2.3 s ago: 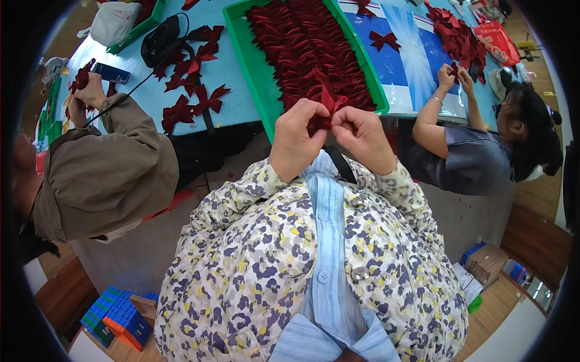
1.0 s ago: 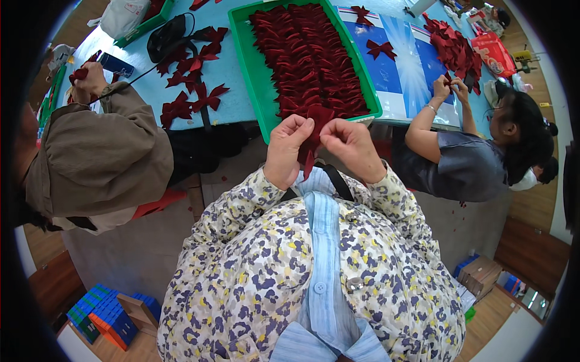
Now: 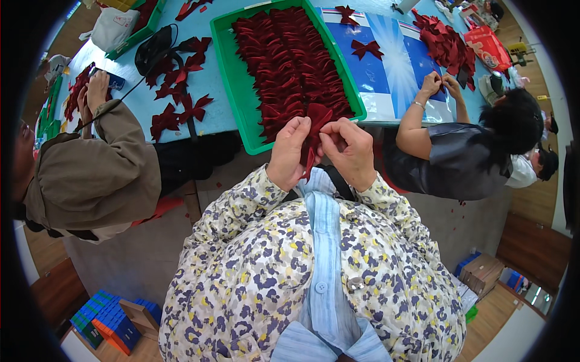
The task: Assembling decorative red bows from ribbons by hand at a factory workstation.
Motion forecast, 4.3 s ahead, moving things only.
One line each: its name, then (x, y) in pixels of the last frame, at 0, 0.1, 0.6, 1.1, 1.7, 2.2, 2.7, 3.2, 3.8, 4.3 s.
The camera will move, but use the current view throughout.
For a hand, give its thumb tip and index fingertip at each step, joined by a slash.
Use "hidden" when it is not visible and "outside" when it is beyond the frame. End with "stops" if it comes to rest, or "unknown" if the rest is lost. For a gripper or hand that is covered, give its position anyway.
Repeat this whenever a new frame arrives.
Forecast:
dark red ribbon bow: (314, 134) (315, 131) (314, 118) (304, 102) (298, 115) (318, 132) (324, 136) (322, 135) stops
left hand: (306, 118)/(316, 123) (309, 116)/(318, 121) (312, 114)/(311, 119) (246, 108)/(259, 103) (293, 121)/(298, 114) (319, 148)/(316, 129) (319, 151)/(317, 133) (315, 150)/(317, 131) (318, 143)/(316, 130) (320, 149)/(318, 134)
right hand: (323, 136)/(325, 133) (325, 134)/(328, 132) (342, 120)/(338, 118) (320, 109)/(320, 109) (317, 126)/(315, 118) (332, 140)/(332, 133) (333, 144)/(335, 136) (327, 143)/(329, 138) stops

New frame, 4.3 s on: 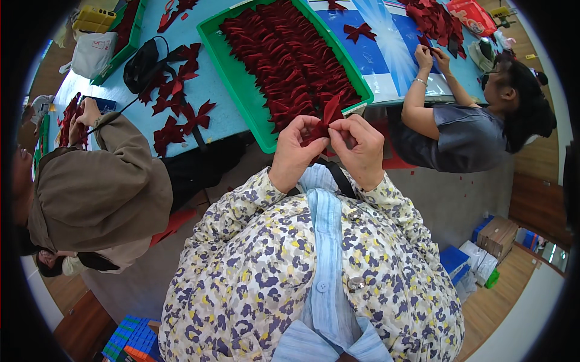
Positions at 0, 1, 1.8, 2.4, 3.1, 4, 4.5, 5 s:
dark red ribbon bow: (324, 127) (319, 134) (317, 135) (312, 136) (312, 142) (304, 139) (300, 142) (298, 142)
left hand: (327, 140)/(322, 125) (324, 147)/(319, 130) (323, 151)/(318, 135) (320, 146)/(313, 130) (320, 152)/(314, 137) (295, 131)/(295, 137) (298, 134)/(296, 142) (290, 133)/(289, 142)
right hand: (334, 131)/(336, 128) (341, 135)/(341, 132) (325, 139)/(327, 135) (327, 141)/(326, 137) (322, 149)/(323, 145) (315, 140)/(316, 137) (312, 144)/(309, 140) (310, 144)/(311, 139)

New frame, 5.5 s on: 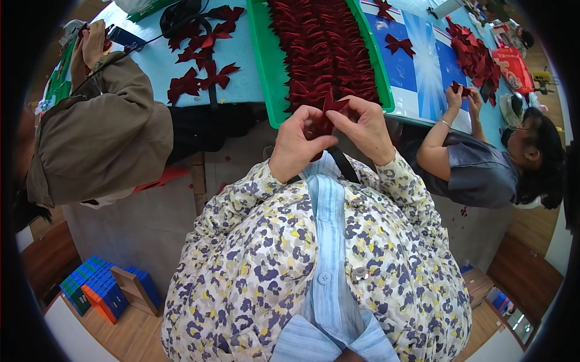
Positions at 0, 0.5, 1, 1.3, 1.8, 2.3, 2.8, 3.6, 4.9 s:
dark red ribbon bow: (324, 119) (320, 128) (320, 133) (318, 136) (313, 133) (314, 127) (324, 118) (320, 110) (327, 111)
left hand: (333, 134)/(324, 122) (322, 145)/(316, 127) (323, 151)/(317, 135) (326, 155)/(323, 137) (317, 140)/(316, 130) (314, 124)/(310, 113) (319, 117)/(320, 113) (307, 114)/(302, 104) (330, 118)/(330, 104)
right hand: (332, 115)/(334, 114) (326, 124)/(331, 122) (326, 134)/(326, 129) (320, 131)/(317, 129) (317, 124)/(313, 112) (317, 135)/(321, 111) (325, 132)/(328, 115) (327, 117)/(334, 109) (329, 92)/(328, 95)

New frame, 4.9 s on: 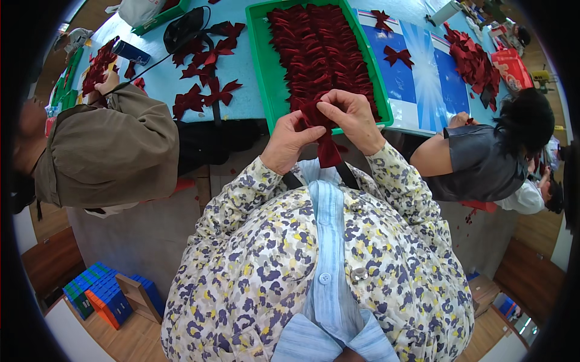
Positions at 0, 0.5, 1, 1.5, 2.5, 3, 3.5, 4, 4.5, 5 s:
dark red ribbon bow: (320, 122) (315, 128) (320, 121) (317, 111) (340, 109) (335, 102) (329, 94) (322, 94) (321, 96) (334, 105)
left hand: (323, 129)/(324, 116) (321, 135)/(320, 129) (315, 122)/(320, 116) (303, 107)/(307, 104) (334, 108)/(336, 105) (326, 101)/(326, 99) (315, 92)/(311, 93) (315, 96)/(317, 97) (311, 95)/(311, 93) (327, 116)/(326, 100)
right hand: (321, 104)/(321, 107) (312, 120)/(312, 123) (320, 110)/(323, 111) (364, 93)/(354, 97) (352, 111)/(350, 107) (356, 107)/(352, 103) (351, 105)/(356, 102) (336, 103)/(337, 101) (337, 105)/(340, 105) (353, 103)/(352, 99)

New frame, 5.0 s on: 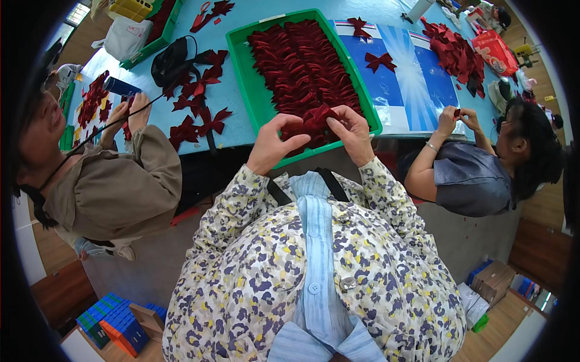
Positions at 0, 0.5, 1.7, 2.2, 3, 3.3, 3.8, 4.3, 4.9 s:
left hand: (304, 137)/(303, 121) (315, 131)/(313, 122) (300, 127)/(303, 124) (313, 140)/(310, 126) (314, 145)/(311, 128) (311, 130)/(311, 125) (308, 131)/(305, 128) stops
right hand: (329, 120)/(328, 115) (332, 129)/(329, 126) (322, 128)/(317, 124) (329, 122)/(329, 115) (327, 119)/(327, 122) (320, 130)/(318, 133) (318, 133)/(316, 133) (320, 131)/(320, 132) (324, 128)/(323, 130)

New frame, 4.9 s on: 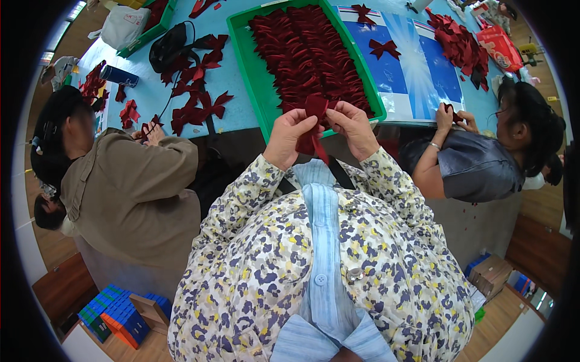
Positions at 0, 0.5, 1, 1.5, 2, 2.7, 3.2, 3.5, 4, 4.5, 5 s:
dark red ribbon bow: (316, 118) (315, 111) (313, 114) (313, 119) (306, 119) (309, 122) (315, 130) (316, 137) (320, 142) (319, 147) (319, 149)
left hand: (310, 113)/(313, 112) (307, 113)/(307, 107) (311, 118)/(309, 109) (314, 123)/(313, 117) (309, 125)/(309, 119) (311, 134)/(313, 121) (315, 143)/(315, 114) (314, 141)/(312, 125) (313, 153)/(314, 135) stops
right hand: (329, 112)/(328, 114) (324, 117)/(320, 113) (348, 101)/(339, 99) (332, 94)/(325, 97) (344, 117)/(343, 111) (325, 135)/(327, 130) (323, 143)/(325, 140) (328, 145)/(331, 140) (332, 142)/(333, 136) (330, 148)/(330, 141) (329, 147)/(332, 142)

